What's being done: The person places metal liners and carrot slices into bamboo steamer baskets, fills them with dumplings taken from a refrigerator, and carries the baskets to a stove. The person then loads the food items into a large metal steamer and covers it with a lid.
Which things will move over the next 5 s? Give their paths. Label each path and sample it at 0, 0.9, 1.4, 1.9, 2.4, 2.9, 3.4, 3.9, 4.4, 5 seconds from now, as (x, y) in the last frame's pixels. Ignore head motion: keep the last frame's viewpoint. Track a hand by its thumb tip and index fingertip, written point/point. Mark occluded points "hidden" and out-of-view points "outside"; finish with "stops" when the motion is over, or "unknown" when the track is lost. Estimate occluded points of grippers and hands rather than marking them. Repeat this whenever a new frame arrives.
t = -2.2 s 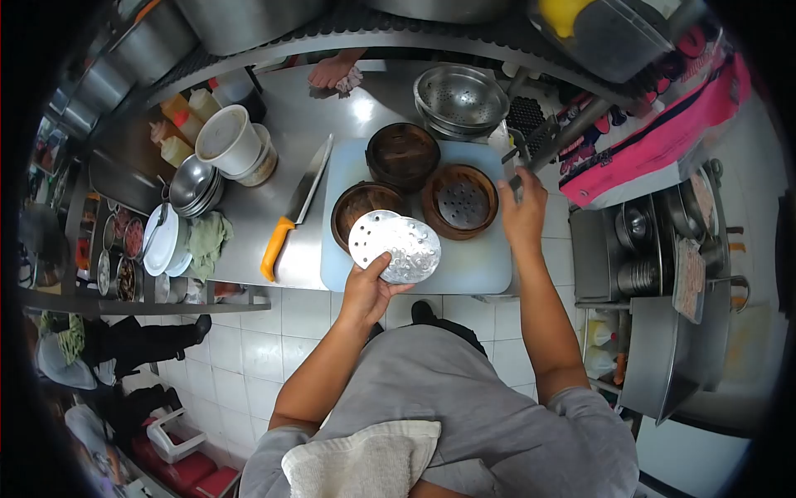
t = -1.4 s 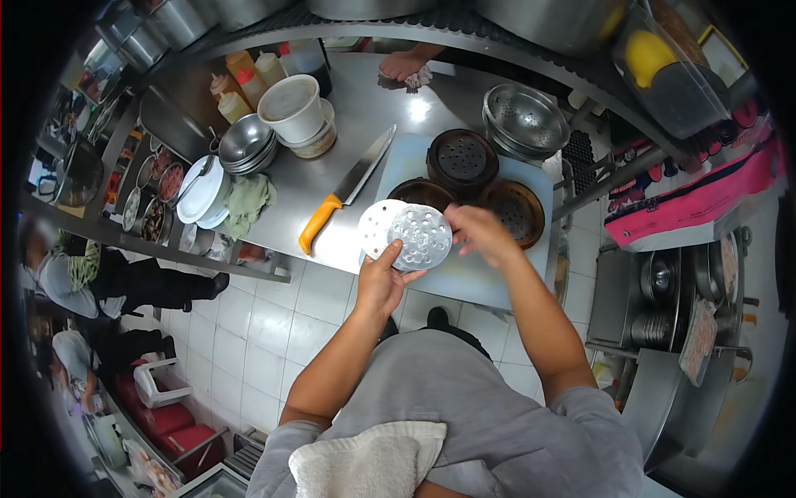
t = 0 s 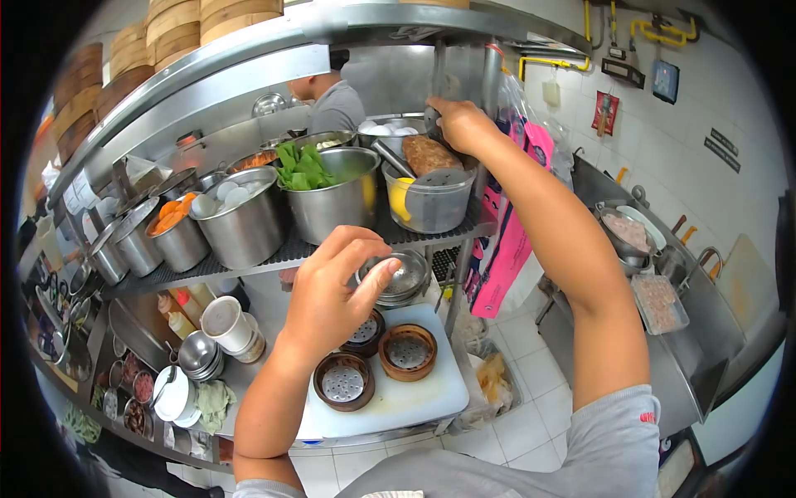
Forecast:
carrot slice: hidden hidden hidden (168, 188) (315, 367) (324, 366) (321, 369) (318, 366) (322, 367) (310, 360)
stack of carrot slices: hidden hidden hidden hidden hidden (277, 393) (293, 395) (292, 397) (291, 398) (303, 397)
left hand: (392, 262)/(384, 251) (142, 234)/(140, 217) (171, 207)/(177, 197) (171, 208)/(169, 199) (138, 196)/(142, 190) (273, 389)/(274, 386) (297, 384)/(299, 384) (322, 376)/(319, 367) (303, 375)/(302, 379) (314, 372)/(315, 378)
right hand: (447, 120)/(431, 100) (240, 184)/(241, 176) (189, 215)/(187, 208) (164, 184)/(162, 178) (328, 367)/(328, 364) (335, 362)/(336, 358) (330, 362)/(330, 359) (329, 363)/(326, 358) (330, 362)/(331, 355) (326, 374)/(325, 372)

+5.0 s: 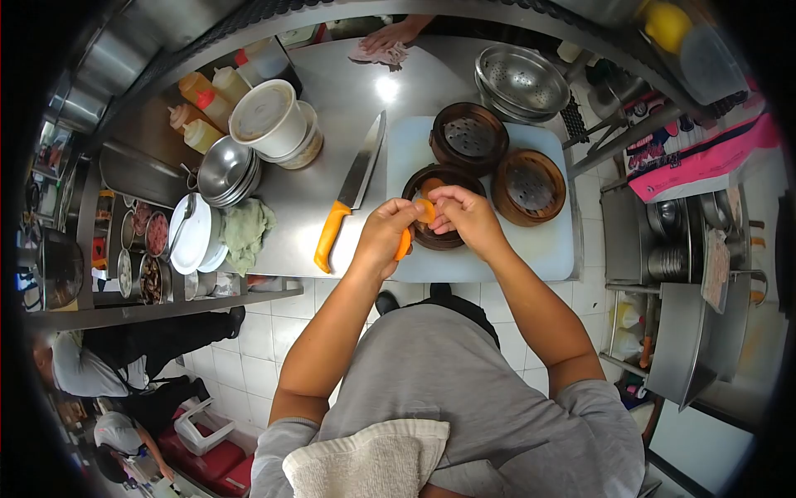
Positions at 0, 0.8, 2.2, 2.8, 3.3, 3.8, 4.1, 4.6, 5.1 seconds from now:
stack of carrot slices: (403, 243) (409, 223) (435, 223) stops
carrot slice: (424, 210) hidden (454, 199) stops
carrot slice: hidden hidden (483, 164) (471, 125) (456, 125) stops
left hand: (419, 199)/(417, 208) (397, 214)/(398, 202) (432, 219)/(431, 217) (432, 208)/(439, 196) (422, 150)/(421, 162) (433, 129)/(425, 133) (279, 134)/(276, 123) outside outside
right hand: (435, 202)/(429, 198) (424, 217)/(433, 215) (492, 154)/(488, 152) (480, 113)/(476, 113) (440, 151)/(439, 151) (484, 110)/(482, 108) (468, 112)/(471, 104) unknown

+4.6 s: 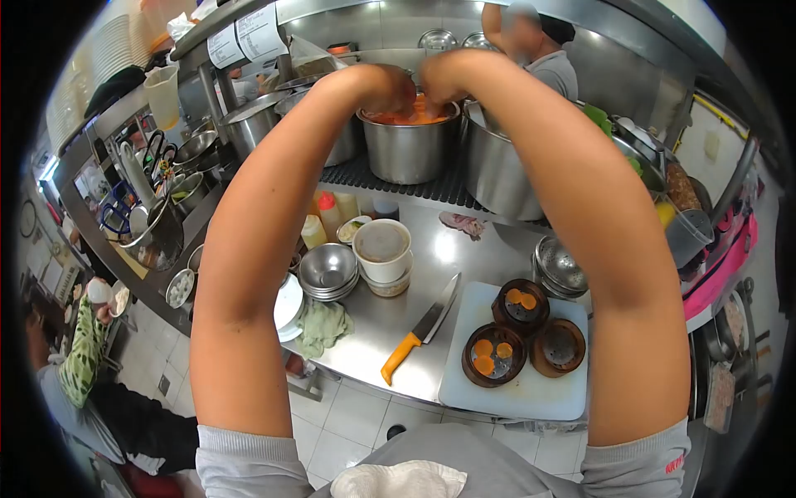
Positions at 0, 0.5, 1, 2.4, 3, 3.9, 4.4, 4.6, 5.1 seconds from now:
carrot slice: hidden (425, 71) (545, 299) (520, 308) (520, 308) (520, 308) (520, 308) hidden hidden
pair of carrot slices: hidden hidden (423, 223) (563, 330) (552, 335) (552, 335) hidden hidden hidden
carrot slice: hidden hidden hidden hidden hidden (572, 246) (568, 346) (572, 347) hidden
left hand: (408, 113)/(407, 103) (385, 105)/(384, 105) (385, 204)/(386, 195) (548, 331)/(547, 328) (415, 377)/(414, 372) (419, 360)/(421, 353) (563, 339)/(572, 331) (564, 343)/(572, 336) (624, 411)/(627, 403)
right hand: (436, 112)/(441, 102) (440, 66)/(439, 60) (548, 300)/(549, 297) (579, 312)/(580, 304) (430, 112)/(436, 98) (589, 243)/(589, 239) (574, 341)/(575, 340) (572, 354)/(576, 342) outside

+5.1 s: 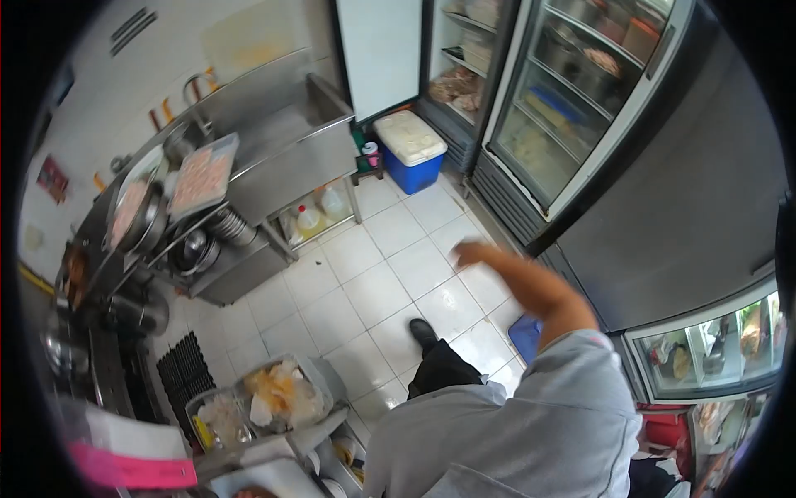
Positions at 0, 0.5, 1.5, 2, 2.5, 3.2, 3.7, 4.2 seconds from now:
glass refrigerator door: (578, 93) (578, 94) (479, 67) stops
left hand: (257, 496)/(248, 489) (396, 231)/(394, 220) (375, 144)/(373, 148) (411, 156)/(413, 160) (558, 100)/(562, 97) (561, 87)/(563, 85) (563, 83)/(568, 80) (565, 82)/(569, 79)
right hand: (455, 267)/(455, 253) (656, 56)/(657, 56) (571, 106)/(574, 106) (575, 107)/(575, 102) (575, 105)/(578, 103) (584, 107)/(587, 104) (576, 104)/(578, 103) (577, 104)/(579, 104)

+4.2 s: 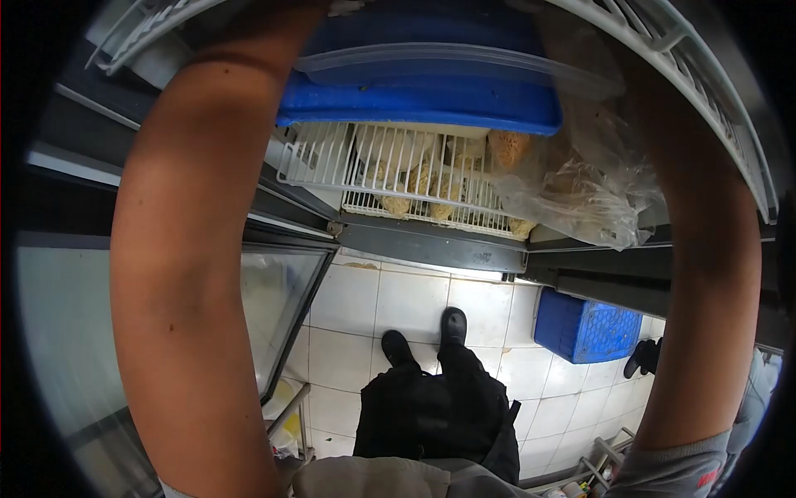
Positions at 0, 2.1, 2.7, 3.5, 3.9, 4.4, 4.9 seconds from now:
clear plastic container lid: (454, 60) hidden hidden hidden (511, 88) (414, 73) (392, 72)
left hand: outside (563, 434)/(567, 411) outside outside (514, 350)/(508, 334) (289, 81)/(310, 62) (265, 57)/(279, 40)
right hand: (492, 11)/outside outside outside outside outside (591, 30)/(553, 28) (313, 62)/(346, 37)

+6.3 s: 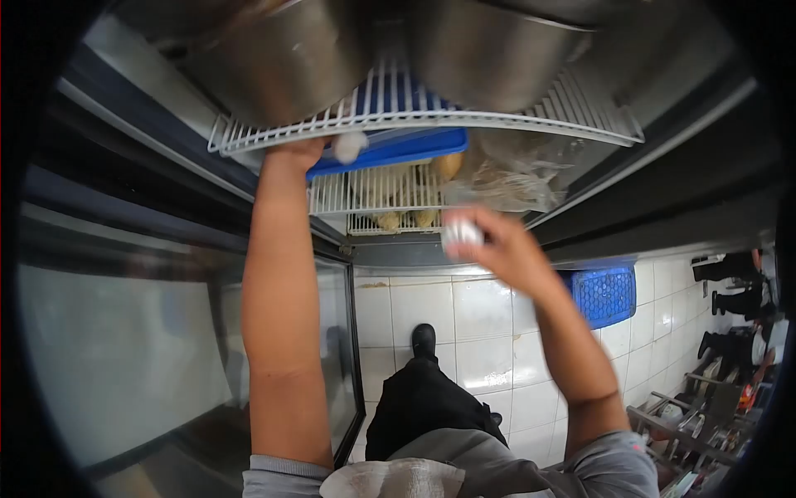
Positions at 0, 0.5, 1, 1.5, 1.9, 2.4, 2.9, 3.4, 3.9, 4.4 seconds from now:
clear plastic container lid: (386, 137) (399, 147) hidden hidden hidden hidden hidden hidden hidden hidden
white dumpling: (461, 234) (508, 336) (484, 388) (477, 385) (500, 407) outside outside outside outside hidden
white dumpling: hidden (327, 212) (402, 354) (432, 354) (458, 354) (625, 475) outside outside outside outside
white dumpling: (350, 147) (350, 147) (350, 147) (394, 306) (471, 342) (637, 475) outside outside stops
left hand: (326, 84)/(330, 79) (322, 211)/(314, 190) (406, 340)/(399, 340) (399, 309)/(389, 300) (470, 344)/(470, 340) (632, 478)/(636, 470) outside outside outside unknown
right hand: (450, 246)/(449, 218) (510, 311)/(506, 321) (487, 376)/(482, 381) (480, 375)/(477, 380) (505, 399)/(500, 398) outside outside outside outside unknown

